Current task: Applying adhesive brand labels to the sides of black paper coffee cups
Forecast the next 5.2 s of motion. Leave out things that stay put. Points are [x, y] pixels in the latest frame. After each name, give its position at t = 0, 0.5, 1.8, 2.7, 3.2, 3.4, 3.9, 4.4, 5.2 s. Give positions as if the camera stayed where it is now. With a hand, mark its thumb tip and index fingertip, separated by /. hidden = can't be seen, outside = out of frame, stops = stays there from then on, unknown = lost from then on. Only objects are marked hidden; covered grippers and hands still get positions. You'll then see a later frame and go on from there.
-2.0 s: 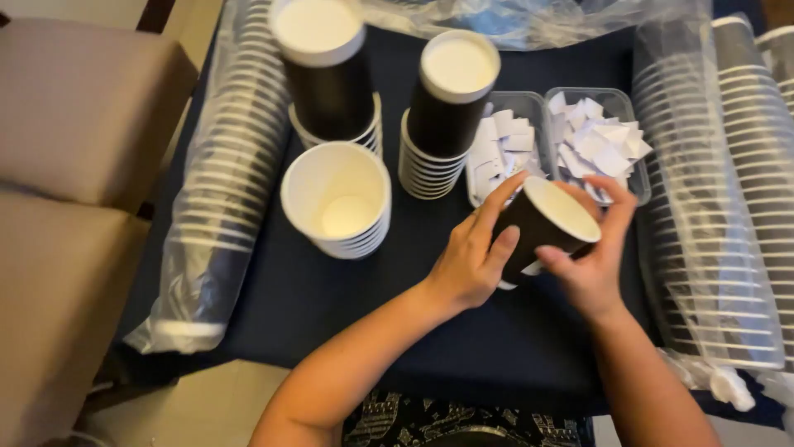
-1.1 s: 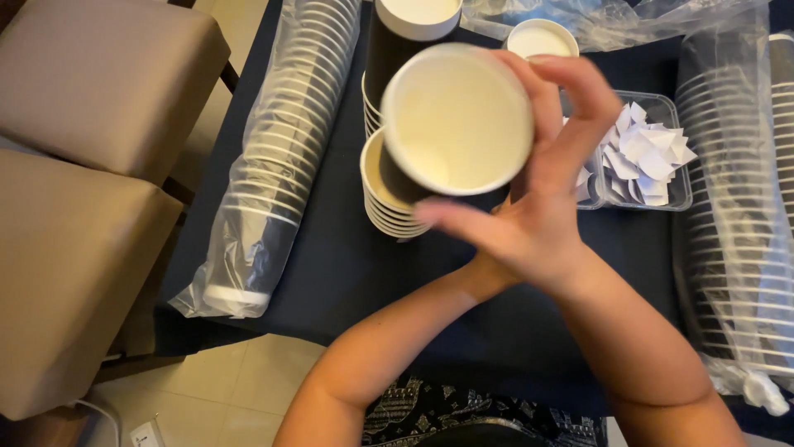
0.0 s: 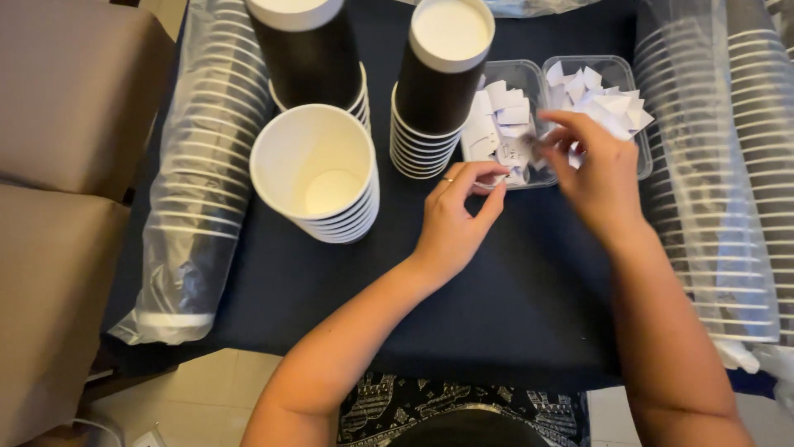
white MC logo label: [536, 147] [539, 206] [510, 177] [511, 178] [510, 178] [511, 179] [512, 180] [515, 179] [517, 164]
left hand: [501, 185]/[506, 172] [523, 208]/[531, 204] [520, 194]/[505, 161] [519, 196]/[506, 164] [519, 196]/[505, 166] [520, 197]/[506, 167] [519, 198]/[507, 166] [522, 197]/[511, 167] [491, 172]/[493, 169]
right hand: [545, 153]/[542, 117] [539, 191]/[553, 171] [529, 203]/[527, 198] [530, 202]/[527, 201] [530, 203]/[528, 200] [530, 203]/[529, 201] [531, 203]/[529, 201] [530, 202]/[532, 202] [617, 138]/[614, 136]

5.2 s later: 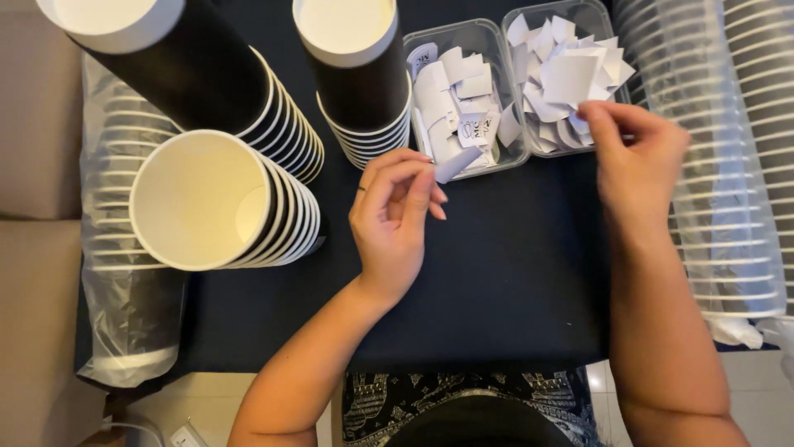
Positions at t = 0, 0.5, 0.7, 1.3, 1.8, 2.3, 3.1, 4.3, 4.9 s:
black paper cup: [355, 62] [355, 62] [355, 62] [357, 87] [633, 28] [487, 190] [481, 212] [481, 217] [480, 209]
white MC logo label: [457, 164] [478, 178] [499, 154] hidden hidden [620, 161] [511, 234] [486, 223] [484, 220]
white label backing paper: [569, 78] [564, 98] stops
left hand: [427, 177]/[431, 172] [465, 215]/[462, 201] [482, 221]/[428, 192] [392, 139]/[322, 95] [422, 173]/[291, 135] [491, 249]/[474, 190] [469, 208]/[426, 141] [455, 204]/[427, 143] [438, 190]/[418, 129]
right hand: [586, 107]/[584, 105] [503, 183]/[508, 187] [523, 153]/[529, 156] [308, 117]/outside [632, 110]/[774, 90] [504, 244]/[619, 183] [522, 203]/[535, 220] [479, 239]/[537, 237] [458, 242]/[521, 258]

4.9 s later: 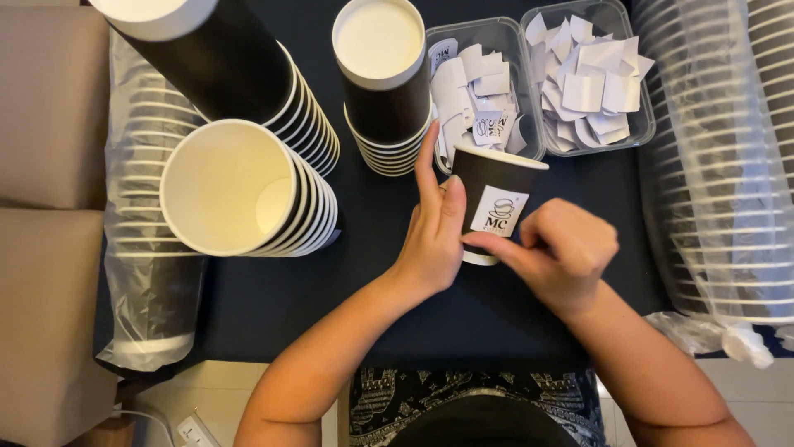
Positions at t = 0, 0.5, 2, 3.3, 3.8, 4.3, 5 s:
black paper cup: [494, 204] [502, 209] [263, 117] [217, 184] stops
left hand: [454, 181]/[435, 120] [465, 189]/[445, 125] [487, 230]/[499, 207] [470, 185]/[487, 178] [493, 199]/[487, 175] [497, 200]/[488, 171] [498, 203]/[489, 172]
right hand: [471, 235]/[535, 252] [516, 199]/[571, 231] [212, 225]/[220, 69] [497, 198]/[499, 187] [504, 204]/[503, 198] [508, 206]/[507, 201] [511, 205]/[511, 203]

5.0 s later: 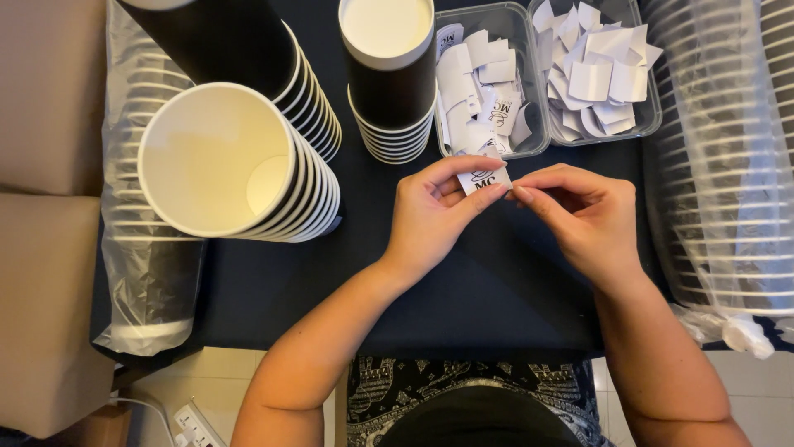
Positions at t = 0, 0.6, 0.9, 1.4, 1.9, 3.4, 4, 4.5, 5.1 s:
black paper cup: [390, 60] [390, 60] [390, 60] [390, 60] [390, 60] [390, 60] [390, 60] [390, 60] [393, 87]
white MC logo label: [484, 179] [484, 180] [485, 180] [487, 179] [488, 171] [500, 172] [485, 148] [495, 150] outside
left hand: [504, 190]/[495, 158] [502, 192]/[494, 163] [501, 191]/[495, 165] [509, 191]/[501, 163] [505, 187]/[499, 163] [502, 184]/[500, 177] [454, 166]/[453, 152] [479, 221]/[449, 178] [428, 133]/[339, 82]
right hand: [516, 192]/[516, 190] [516, 191]/[516, 191] [517, 193]/[517, 190] [516, 193]/[516, 189] [516, 194]/[515, 191] [513, 193]/[515, 193] [619, 114]/[659, 79] [527, 156]/[529, 167] [337, 114]/outside

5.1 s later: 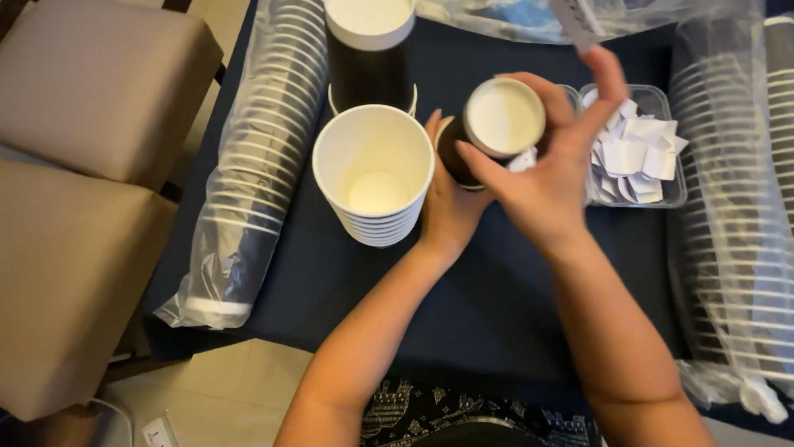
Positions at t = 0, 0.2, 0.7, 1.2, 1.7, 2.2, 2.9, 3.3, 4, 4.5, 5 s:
black paper cup: [493, 130] [520, 134] [727, 131] [561, 214] [554, 210] [557, 220] [569, 248] [569, 250] [577, 248] stops
white MC logo label: [576, 21] [649, 18] [665, 187] [677, 302] [660, 192] [649, 233] [589, 258] [588, 258] [590, 256] [590, 258] [582, 250]
left hand: [506, 173]/[442, 121] [509, 179]/[453, 122] [565, 258]/[560, 231] [557, 265]/[564, 228] [560, 237]/[545, 190] [558, 220]/[548, 180] [572, 225]/[565, 194] [585, 257]/[558, 200] [575, 227]/[569, 193] [564, 234]/[559, 189] [551, 212]/[560, 185]
right hand: [461, 142]/[551, 64] [495, 156]/[573, 63] [699, 230]/outside [568, 264]/[653, 217] [569, 258]/[643, 216] [696, 234]/[675, 228] [607, 232]/[616, 251] [596, 237]/[613, 253] [590, 243]/[647, 250] [563, 257]/[616, 288] [612, 241]/[667, 252]

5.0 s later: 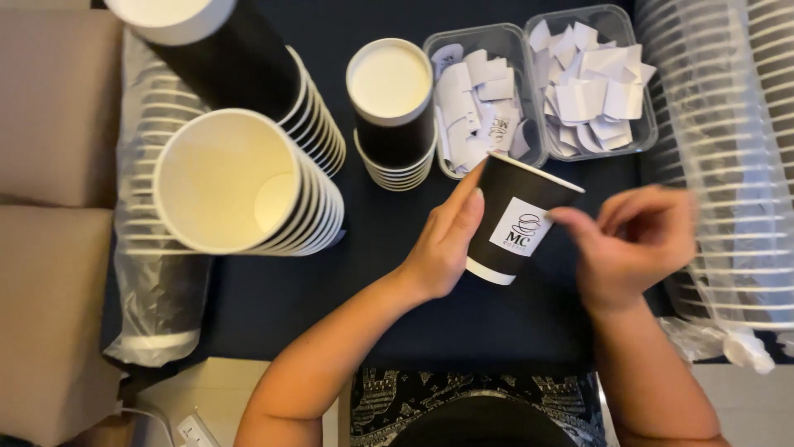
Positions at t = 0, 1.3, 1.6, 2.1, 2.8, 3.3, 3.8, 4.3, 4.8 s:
black paper cup: [230, 183] [230, 183] [230, 183] [207, 164] [182, 182] stops
black paper cup: [517, 217] [366, 224] [382, 219] stops
stack of nested black paper cups: [258, 191] [258, 191] [258, 191] [245, 192] [223, 194] stops
white MC logo label: hidden hidden hidden hidden hidden hidden [515, 104] [497, 182] [491, 185]
left hand: [476, 192]/[494, 153] [545, 255]/[547, 239] [534, 249]/[535, 231] [534, 285]/[528, 237] [527, 236]/[525, 205] [509, 231]/[514, 221] [512, 217]/[524, 189] [507, 201]/[507, 176] [508, 204]/[498, 184]
right hand: [556, 212]/[620, 215] [356, 255]/[371, 178] [321, 284]/[379, 169] [197, 218]/[122, 127] [399, 149]/[412, 111] [499, 125]/[501, 112] [518, 106]/[523, 92] [522, 198]/[528, 179] [520, 211]/[516, 203]

